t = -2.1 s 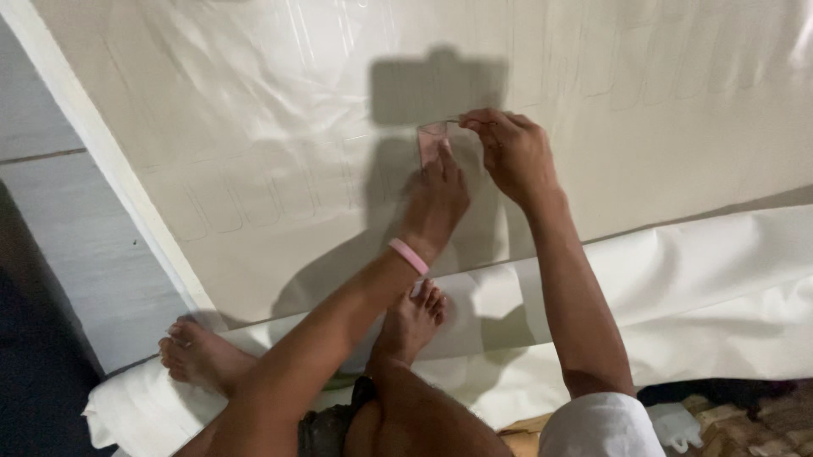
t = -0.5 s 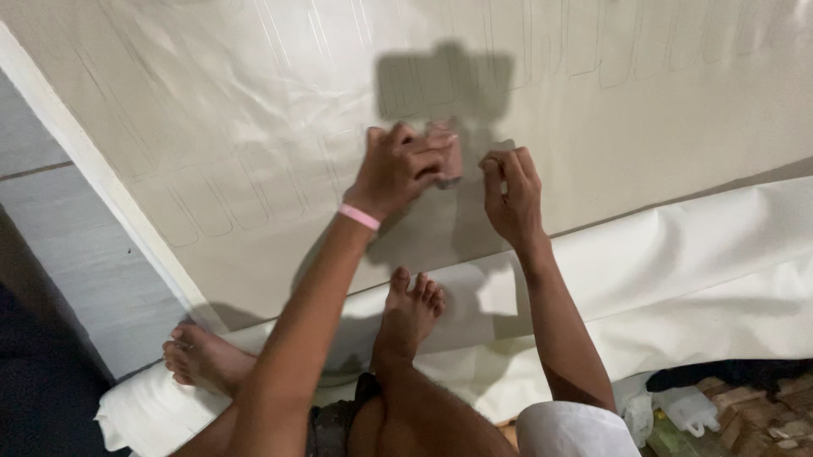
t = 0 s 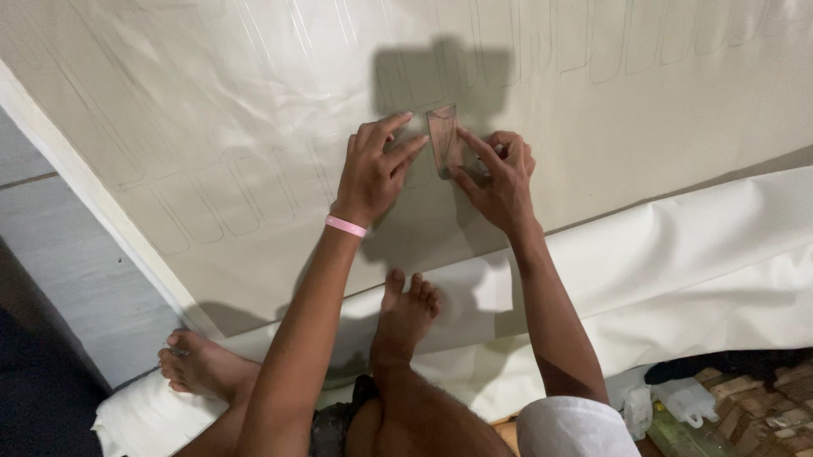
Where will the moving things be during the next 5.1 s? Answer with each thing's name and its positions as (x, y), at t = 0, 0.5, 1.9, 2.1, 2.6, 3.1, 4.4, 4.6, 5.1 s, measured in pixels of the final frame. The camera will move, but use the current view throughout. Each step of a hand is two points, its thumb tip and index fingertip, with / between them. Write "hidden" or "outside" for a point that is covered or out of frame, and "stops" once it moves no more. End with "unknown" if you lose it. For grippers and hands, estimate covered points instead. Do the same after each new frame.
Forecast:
small pink pattern template: (445, 141) (444, 139) (431, 140) (432, 142) (425, 137) (429, 148) (431, 170) stops
left hand: (411, 157)/(424, 141) (405, 160)/(431, 140) (444, 164)/(450, 146) (440, 165)/(451, 139) (428, 166)/(432, 140) (429, 169)/(430, 154) (239, 244)/(207, 238) (259, 249)/(228, 238) (293, 244)/(277, 228)
right hand: (451, 176)/(460, 135) (449, 175)/(458, 135) (442, 139)/(438, 130) (452, 116)/(439, 110) (469, 153)/(453, 145) (470, 194)/(451, 188) (456, 201)/(452, 198) (429, 217)/(425, 211) (366, 251)/(349, 230)

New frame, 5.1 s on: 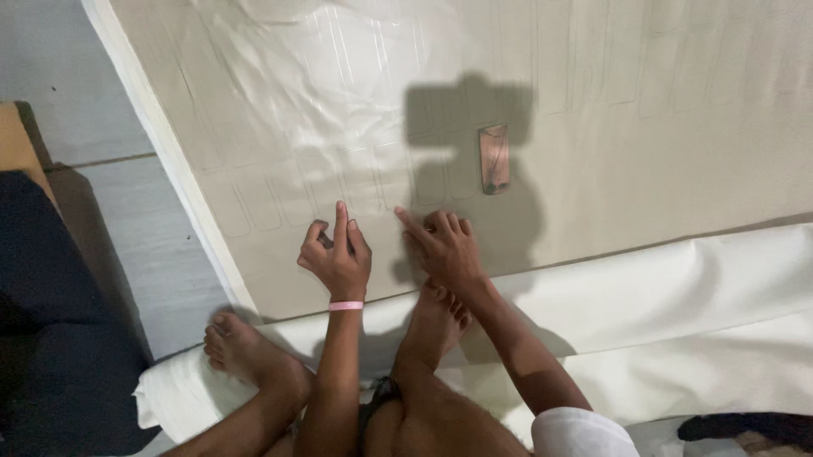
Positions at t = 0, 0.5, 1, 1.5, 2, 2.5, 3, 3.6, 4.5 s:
small pink pattern template: (494, 159) (494, 159) (494, 159) (461, 130) (477, 106) (480, 107) (479, 111) (473, 139) (470, 106)
left hand: (351, 224)/(340, 206) (397, 206)/(387, 184) (440, 166)/(433, 140) (429, 153)/(429, 137) (448, 140)/(460, 120) (451, 139)/(464, 120) (473, 148)/(469, 129) (494, 181)/(501, 168) (482, 142)/(475, 132)
right hand: (413, 238)/(402, 213) (437, 220)/(437, 193) (484, 326)/(487, 311) (482, 168)/(485, 131) (484, 156)/(487, 119) (485, 153)/(490, 117) (493, 144)/(499, 111) (490, 153)/(479, 148) (493, 100)/(483, 90)

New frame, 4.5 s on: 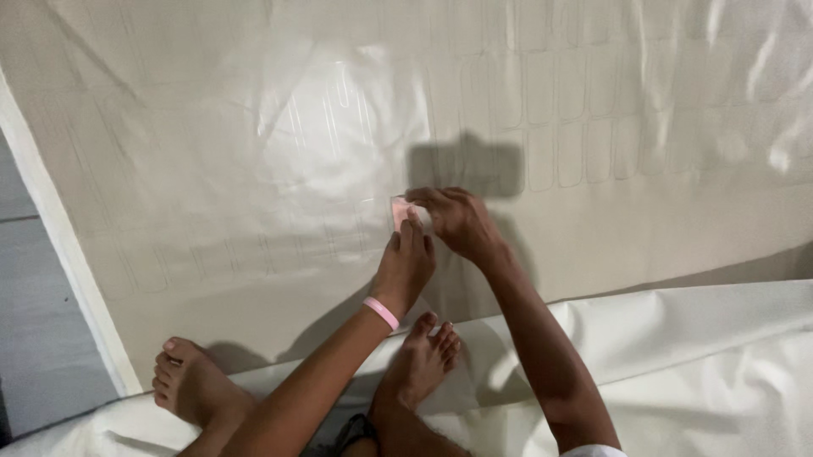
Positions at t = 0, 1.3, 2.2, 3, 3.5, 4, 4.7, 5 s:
small pink pattern template: (403, 220) (408, 230) (438, 227) (434, 226) (429, 220) (428, 226) (428, 228) (424, 218)
thin marking pen: hidden (425, 258) hidden hidden hidden hidden (443, 202) (440, 227)
left hand: (419, 243)/(412, 233) (409, 260)/(403, 247) (427, 253)/(430, 224) (402, 244)/(423, 231) (428, 255)/(433, 227) (441, 261)/(448, 236) (447, 256)/(444, 231) (431, 250)/(429, 231)
right hand: (427, 210)/(416, 200) (445, 271)/(433, 259) (445, 260)/(454, 225) (443, 260)/(449, 224) (456, 244)/(465, 219) (437, 262)/(428, 255) (454, 210)/(447, 202) (459, 227)/(447, 217)

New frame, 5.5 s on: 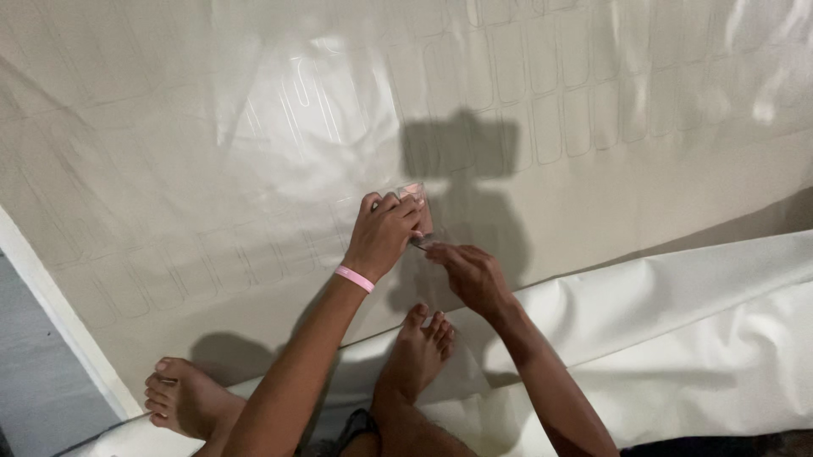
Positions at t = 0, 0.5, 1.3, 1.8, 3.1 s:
small pink pattern template: (418, 213) (420, 213) (379, 215) (328, 148) outside
left hand: (417, 233)/(420, 212) (418, 243)/(416, 220) (393, 235)/(369, 206) (322, 144)/(308, 138) outside
right hand: (448, 258)/(434, 251) (452, 249)/(440, 239) (540, 195)/(547, 190) (489, 130)/(506, 114) (536, 136)/(548, 123)

